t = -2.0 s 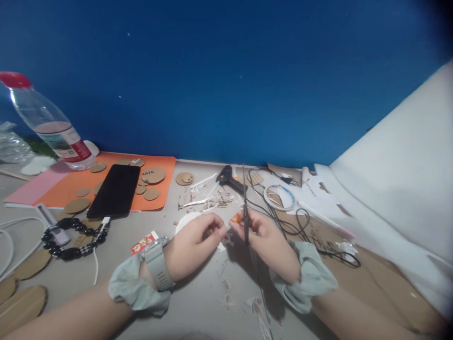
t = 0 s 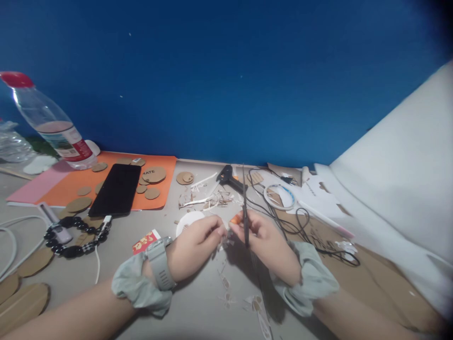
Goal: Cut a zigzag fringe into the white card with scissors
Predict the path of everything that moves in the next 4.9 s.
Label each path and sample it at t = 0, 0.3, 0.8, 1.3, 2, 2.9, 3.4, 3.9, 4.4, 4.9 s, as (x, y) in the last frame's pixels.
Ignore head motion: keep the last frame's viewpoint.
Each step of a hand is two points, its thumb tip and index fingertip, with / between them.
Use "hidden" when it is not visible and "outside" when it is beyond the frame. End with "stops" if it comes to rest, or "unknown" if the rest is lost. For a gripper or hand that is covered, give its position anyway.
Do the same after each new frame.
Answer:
black and orange scissors: (246, 212) (247, 211) (246, 211) (246, 211) (245, 211) (240, 216) (240, 214) (246, 206) (242, 211) (238, 219)
left hand: (221, 228)/(221, 243) (221, 227)/(221, 240) (225, 229)/(225, 241) (226, 232)/(227, 243) (223, 226)/(223, 238) (226, 235)/(231, 242) (223, 218)/(226, 226) (221, 220)/(222, 229) (228, 229)/(232, 237) (231, 232)/(238, 253)
right hand: (232, 226)/(234, 228) (231, 224)/(234, 226) (232, 224)/(235, 227) (231, 225)/(233, 227) (231, 223)/(235, 228) (230, 232)/(231, 229) (234, 218)/(237, 238) (239, 209)/(242, 229) (237, 216)/(239, 237) (233, 222)/(221, 232)

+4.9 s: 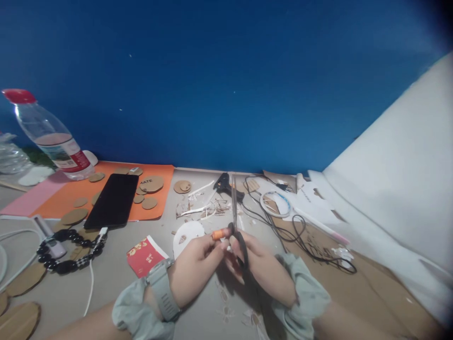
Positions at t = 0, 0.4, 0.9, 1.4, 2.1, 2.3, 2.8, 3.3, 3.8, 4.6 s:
black and orange scissors: (235, 230) (237, 226) (240, 225) (244, 232) (239, 224) (237, 223) (237, 223) (235, 225) (236, 225) (221, 245)
small white card piece: (226, 242) (227, 243) (221, 243) (222, 242) (220, 232) (222, 238) (224, 240) (225, 242) (225, 240) (207, 213)
left hand: (228, 242)/(235, 264) (222, 239)/(223, 261) (217, 238)/(210, 258) (214, 229)/(215, 252) (217, 229)/(219, 243) (218, 233)/(222, 248) (221, 237)/(221, 257) (221, 242)/(222, 259) (221, 243)/(222, 257) (208, 224)/(208, 240)
right hand: (230, 232)/(218, 242) (230, 235)/(220, 235) (223, 241)/(224, 237) (233, 243)/(228, 241) (230, 235)/(227, 233) (229, 235)/(225, 231) (229, 235)/(227, 233) (229, 237)/(227, 236) (226, 235)/(231, 240) (221, 256)/(219, 274)

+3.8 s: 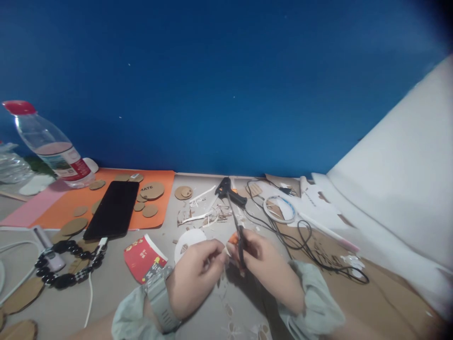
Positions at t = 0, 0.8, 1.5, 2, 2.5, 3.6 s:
black and orange scissors: (239, 234) (223, 256) stops
small white card piece: (227, 250) (208, 222) stops
left hand: (224, 254)/(225, 268) (209, 234)/(210, 251) stops
right hand: (229, 245)/(234, 250) (224, 270)/(223, 287) (222, 267)/(224, 287) (223, 265)/(226, 287) (222, 266)/(222, 287) (225, 268)/(220, 286)

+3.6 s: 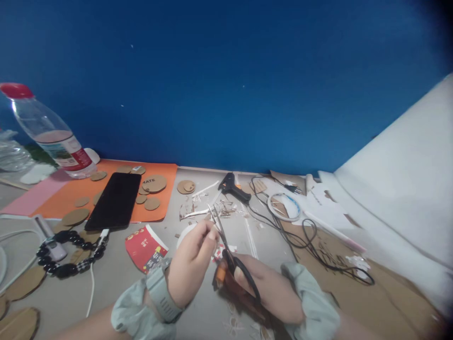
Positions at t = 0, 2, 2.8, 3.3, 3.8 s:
right hand: (230, 265)/(224, 282) (223, 244)/(223, 271) (222, 252)/(221, 275) stops

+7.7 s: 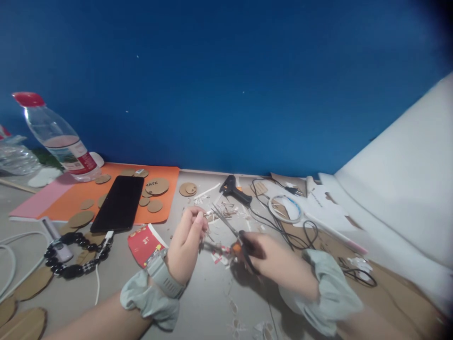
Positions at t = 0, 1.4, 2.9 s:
black and orange scissors: (239, 237) (238, 224) (229, 246)
right hand: (241, 252)/(242, 256) (235, 239)/(236, 235) (238, 255)/(233, 245)

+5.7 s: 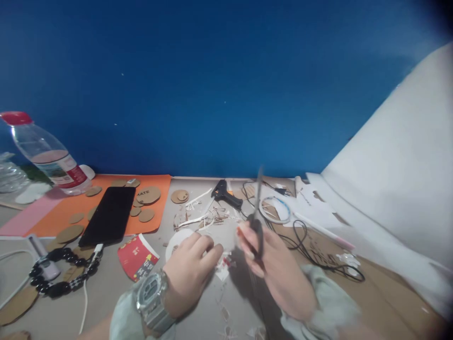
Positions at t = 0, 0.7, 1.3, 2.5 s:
black and orange scissors: (256, 217) (230, 231) (232, 233) (233, 239)
left hand: (212, 256)/(221, 253) (210, 253)/(219, 244) (210, 255)/(222, 244) (212, 250)/(213, 257)
right hand: (237, 224)/(232, 241) (223, 237)/(233, 259) (229, 232)/(233, 264) (215, 256)/(225, 258)

